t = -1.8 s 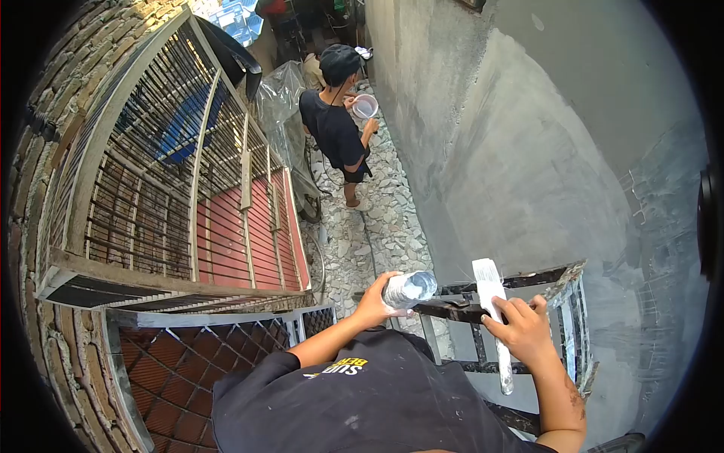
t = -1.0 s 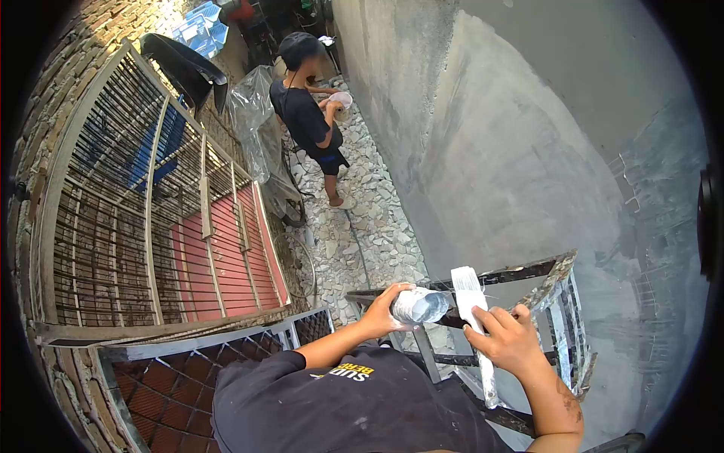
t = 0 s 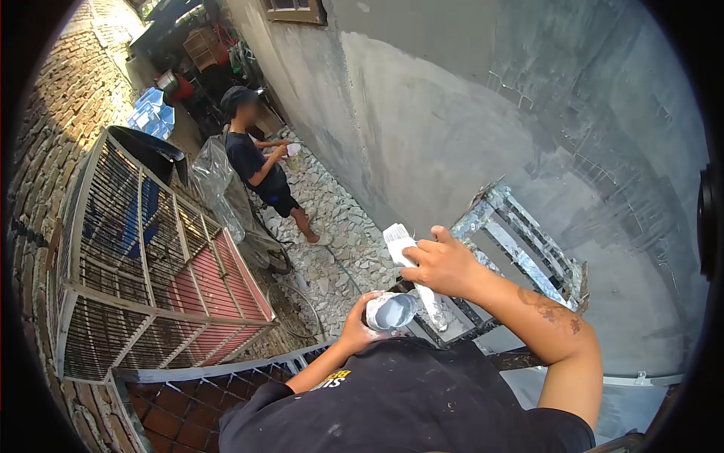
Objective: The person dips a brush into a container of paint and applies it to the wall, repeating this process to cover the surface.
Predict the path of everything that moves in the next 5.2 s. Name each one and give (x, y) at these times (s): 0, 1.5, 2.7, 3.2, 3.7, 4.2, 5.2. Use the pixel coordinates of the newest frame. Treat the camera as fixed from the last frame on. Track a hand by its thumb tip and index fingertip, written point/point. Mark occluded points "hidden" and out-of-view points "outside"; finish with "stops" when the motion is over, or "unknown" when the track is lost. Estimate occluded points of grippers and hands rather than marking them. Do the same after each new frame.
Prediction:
white paint-covered brush: (415, 270) (606, 166) (621, 188) (624, 192) (652, 211) (620, 150) (592, 139)
cut plastic bottle paint container: (390, 313) (423, 273) (561, 192) stops
left hand: (398, 334)/(381, 294) (410, 316)/(422, 241) (560, 220)/(566, 188) (566, 222)/(565, 192) (561, 219)/(540, 182) (551, 228)/(542, 181) (551, 227)/(542, 184)
right hand: (418, 271)/(417, 275) (593, 173)/(597, 161) (605, 183)/(611, 177) (606, 186)/(614, 180) (642, 199)/(650, 199) (608, 145)/(614, 154) (580, 141)/(590, 152)

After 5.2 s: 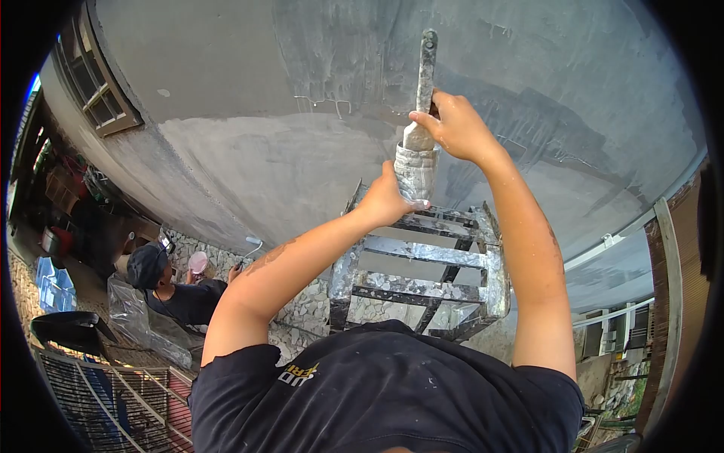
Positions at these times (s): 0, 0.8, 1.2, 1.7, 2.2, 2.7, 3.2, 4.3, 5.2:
white paint-covered brush: (424, 104) (474, 85) (482, 94) (479, 98) (486, 98) (502, 114) (364, 213) (311, 197) (315, 198)
left hand: (427, 206)/(398, 170) (427, 207)/(395, 170) (427, 206)/(395, 170) (427, 205)/(395, 171) (428, 206)/(392, 166) (409, 198)/(364, 142) (353, 229)/(367, 206) (314, 230)/(304, 201) (316, 230)/(307, 202)
right hand: (412, 116)/(429, 117) (456, 91)/(466, 93) (468, 100)/(472, 99) (463, 106)/(468, 101) (470, 104)/(475, 99) (470, 120)/(479, 111) (375, 218)/(362, 204) (484, 270)/(487, 262) (485, 264)/(489, 261)

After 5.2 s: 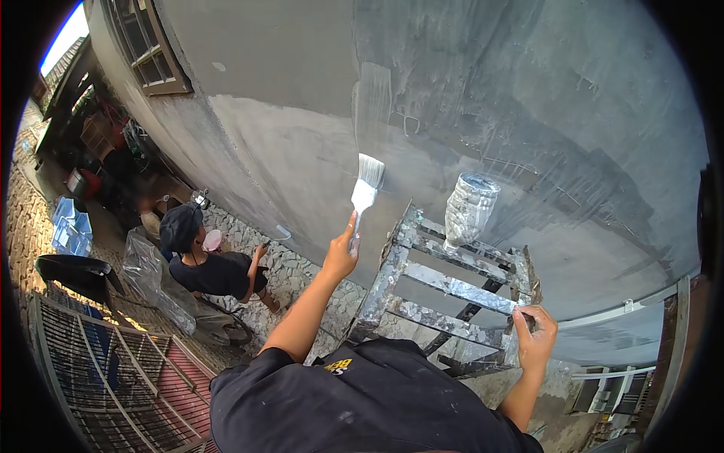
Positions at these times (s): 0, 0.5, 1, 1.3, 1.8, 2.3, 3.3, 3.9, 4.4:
white paint-covered brush: (361, 207) (367, 156) (369, 222) (364, 156) (374, 205) (372, 146) (390, 154) (354, 222) (331, 186)
left hand: (355, 239)/(352, 211) (363, 198)/(356, 163) (365, 253)/(362, 227) (364, 194)/(354, 163) (370, 238)/(365, 209) (373, 186)/(361, 154) (390, 196)/(379, 163) (345, 253)/(345, 227) (313, 218)/(321, 188)

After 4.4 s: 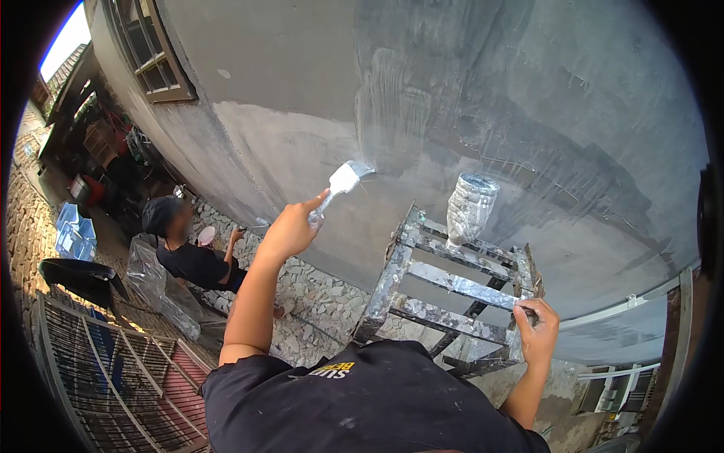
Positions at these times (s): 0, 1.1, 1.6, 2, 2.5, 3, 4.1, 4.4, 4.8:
white paint-covered brush: (336, 188) (331, 65) (348, 220) (339, 66) (361, 195) (336, 135) (312, 66) hidden hidden
left hand: (319, 219)/(327, 190) (319, 114)/(317, 72) (334, 245)/(338, 220) (316, 122)/(323, 78) (345, 231)/(347, 202) (318, 172)/(320, 142) (277, 86)/(295, 68) unknown

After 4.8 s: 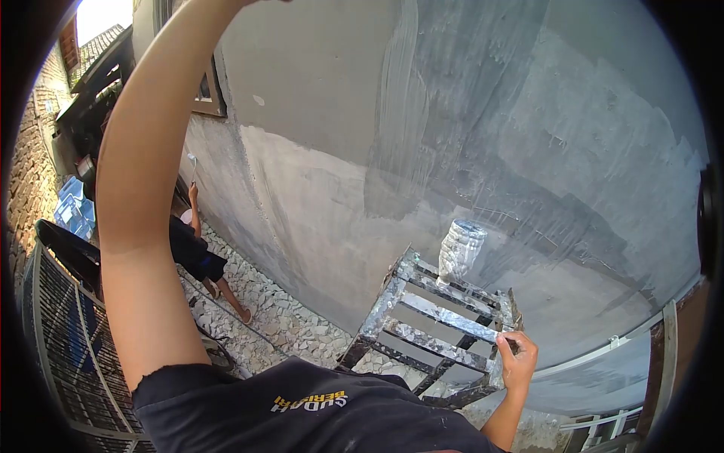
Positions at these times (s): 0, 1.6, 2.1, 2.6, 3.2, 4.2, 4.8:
white paint-covered brush: hidden hidden hidden hidden hidden (458, 244) (557, 63)

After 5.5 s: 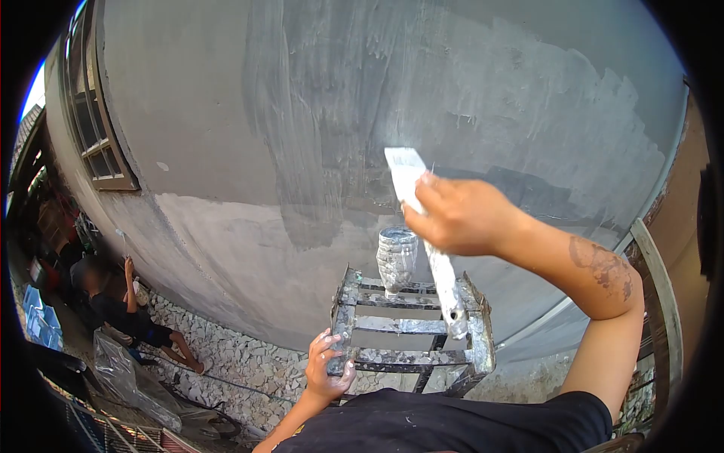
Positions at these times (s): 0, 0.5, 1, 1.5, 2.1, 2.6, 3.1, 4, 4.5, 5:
white paint-covered brush: (425, 224) (469, 205) (439, 244) (448, 219) (505, 239) (518, 251) (529, 258) (507, 293) (504, 306) (565, 252)
right hand: (429, 220)/(427, 207) (456, 207)/(442, 203) (444, 238)/(450, 234) (452, 219)/(451, 213) (495, 242)/(492, 236) (509, 252)/(506, 244) (521, 257)/(517, 251) (507, 290)/(505, 288) (509, 301)/(502, 299) (559, 252)/(556, 249)

